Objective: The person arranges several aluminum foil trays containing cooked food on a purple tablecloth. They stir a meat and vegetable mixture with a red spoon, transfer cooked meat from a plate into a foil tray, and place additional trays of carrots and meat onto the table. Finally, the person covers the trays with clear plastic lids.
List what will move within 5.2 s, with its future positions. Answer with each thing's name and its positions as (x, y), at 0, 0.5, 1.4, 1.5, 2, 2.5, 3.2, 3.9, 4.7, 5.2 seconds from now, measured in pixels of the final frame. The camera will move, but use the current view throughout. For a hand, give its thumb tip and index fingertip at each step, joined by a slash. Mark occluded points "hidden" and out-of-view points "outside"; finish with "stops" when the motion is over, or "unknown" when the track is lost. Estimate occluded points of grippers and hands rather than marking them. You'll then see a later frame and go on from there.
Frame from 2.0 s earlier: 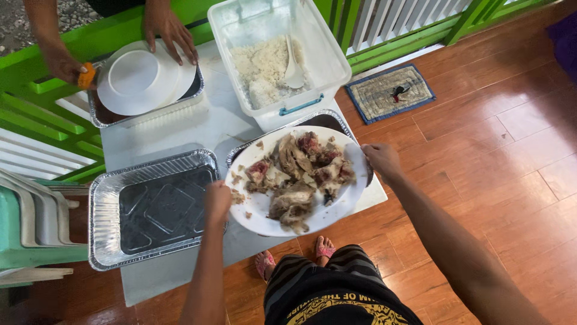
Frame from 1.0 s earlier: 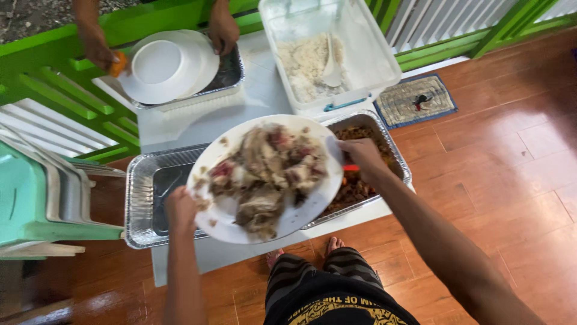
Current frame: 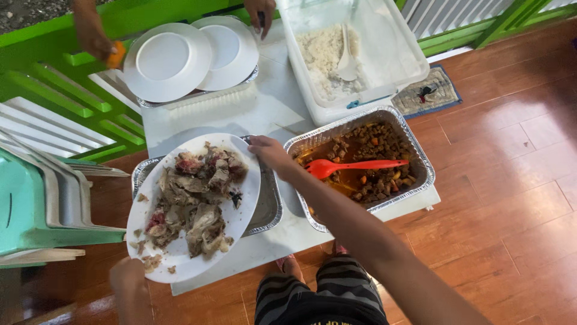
foil tray of meat and carrot stew: (360, 167) (360, 167) (347, 178) (347, 179) (346, 174) (352, 175) (436, 202) outside outside outside
left hand: (137, 264)/(141, 257) (155, 229)/(132, 217) (282, 194)/(276, 193) (282, 195)/(277, 193) (277, 184)/(272, 184) (285, 175)/(280, 174) (374, 159)/(369, 158) (530, 178)/(524, 179) outside outside
right hand: (251, 149)/(251, 142) (328, 147)/(316, 144) (406, 153)/(402, 154) (405, 154)/(402, 154) (406, 154)/(403, 154) (412, 164)/(408, 163) (500, 234)/(493, 232) outside outside outside

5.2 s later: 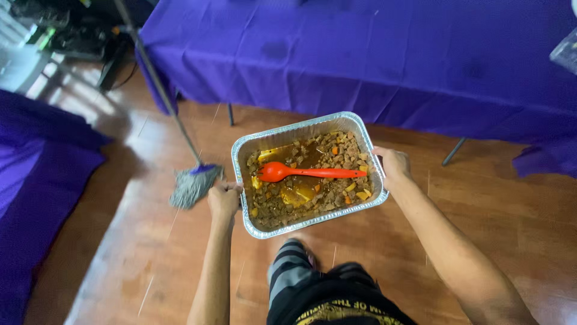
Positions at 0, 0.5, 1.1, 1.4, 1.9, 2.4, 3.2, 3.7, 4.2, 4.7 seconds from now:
foil tray of meat and carrot stew: (310, 174) (337, 83) (368, 43) (367, 46) (364, 57) (376, 51) stops
red serving spork: (311, 172) (311, 172) (311, 172) (359, 54) (398, 10) (400, 54) (404, 58) (391, 73) (383, 39) (366, 72)
left hand: (240, 182)/(241, 186) (270, 83)/(274, 84) (313, 52)/(309, 55) (314, 52)/(309, 56) (311, 68)/(311, 71) (322, 58)/(322, 61) stops
right hand: (374, 151)/(372, 152) (403, 68)/(402, 70) (423, 25)/(421, 25) (380, 41)/(378, 37) (413, 6)/(411, 4) (422, 23)/(424, 29) (429, 32)/(426, 41) (416, 43)/(415, 49) (404, 25)/(397, 30) (392, 42)/(384, 45)

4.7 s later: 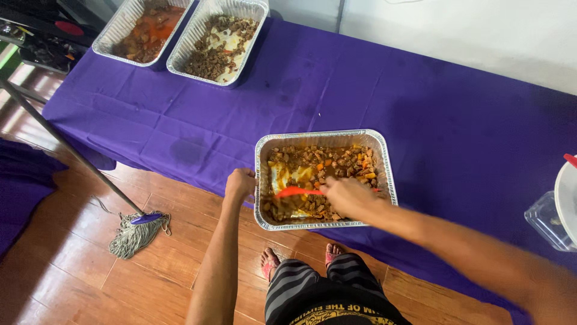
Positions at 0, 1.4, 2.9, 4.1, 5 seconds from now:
red serving spork: (316, 192) (395, 192) (336, 203) (334, 156) (327, 181)
right hand: (335, 190)/(328, 187) (395, 188)/(412, 187) (343, 206)/(340, 211) (358, 169)/(348, 159) (352, 185)/(345, 187)

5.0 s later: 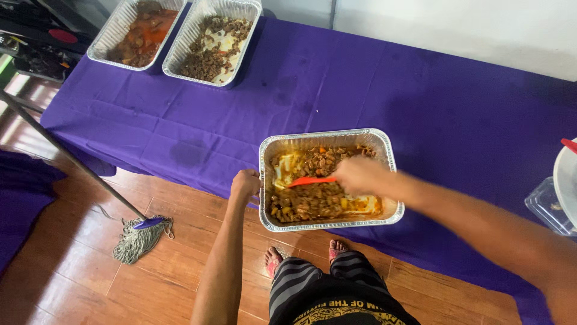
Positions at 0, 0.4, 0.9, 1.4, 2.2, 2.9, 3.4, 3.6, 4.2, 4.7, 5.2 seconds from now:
red serving spork: (326, 180) (355, 166) (353, 181) (413, 155) (389, 158) (370, 161) (338, 186) (318, 200) (306, 185) (316, 204) (392, 177)
left hand: (260, 185)/(262, 179) (259, 185)/(263, 180) (263, 185)/(263, 181) (252, 152)/(244, 144) (251, 142)/(246, 131) (261, 152)/(253, 145) (259, 160)/(259, 151) (259, 160)/(259, 150) (258, 163)/(259, 154) (261, 160)/(259, 155) (263, 161)/(259, 157)
right hand: (352, 183)/(345, 185) (379, 175)/(370, 175) (368, 179)/(375, 188) (440, 147)/(439, 148) (418, 176)/(408, 168) (402, 175)/(387, 164) (363, 191)/(351, 186) (349, 205)/(332, 194) (334, 200)/(314, 184) (343, 201)/(317, 197) (404, 176)/(402, 175)

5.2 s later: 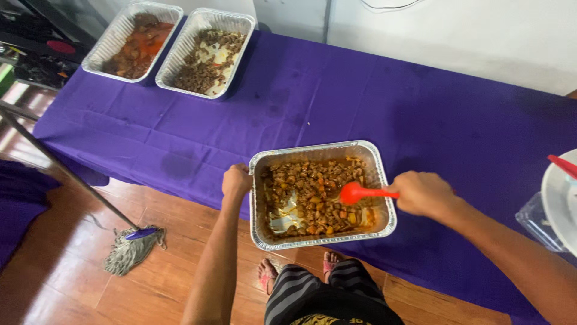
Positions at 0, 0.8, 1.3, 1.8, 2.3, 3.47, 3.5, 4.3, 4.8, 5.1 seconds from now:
foil tray of meat and carrot stew: (322, 195) (323, 197) (321, 189) (292, 101) (290, 71) (287, 72) (287, 72) (304, 61) stops
red serving spork: (379, 193) (368, 186) (354, 156) (328, 84) (325, 78) (320, 96) (320, 96) (431, 100) outside outside
left hand: (252, 174)/(248, 170) (249, 178)/(249, 174) (239, 183)/(244, 188) (250, 136)/(250, 138) (235, 115)/(233, 117) (258, 119)/(260, 123) (257, 119)/(260, 122) (326, 123)/(328, 126) (442, 150)/(440, 153) (457, 149)/(458, 150)
right hand: (390, 192)/(388, 191) (392, 206)/(383, 186) (380, 174)/(370, 155) (344, 93)/(339, 85) (332, 97)/(336, 86) (335, 113)/(338, 112) (335, 112)/(337, 111) (416, 121)/(419, 128) outside outside

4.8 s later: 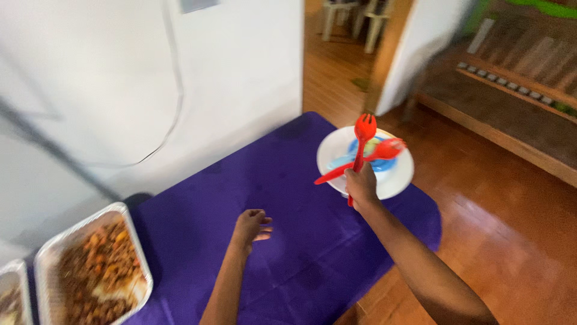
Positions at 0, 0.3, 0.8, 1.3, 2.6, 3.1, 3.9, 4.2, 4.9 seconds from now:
red serving spork: (360, 155) (375, 168) (369, 174) (363, 179) hidden hidden hidden hidden hidden
left hand: (261, 212)/(263, 211) (266, 204)/(269, 200) (263, 217)/(267, 213) (304, 210)/(307, 207) outside outside outside outside outside
right hand: (347, 171)/(349, 168) (358, 172)/(361, 174) (355, 183)/(365, 183) (389, 206)/(392, 202) outside outside outside unknown

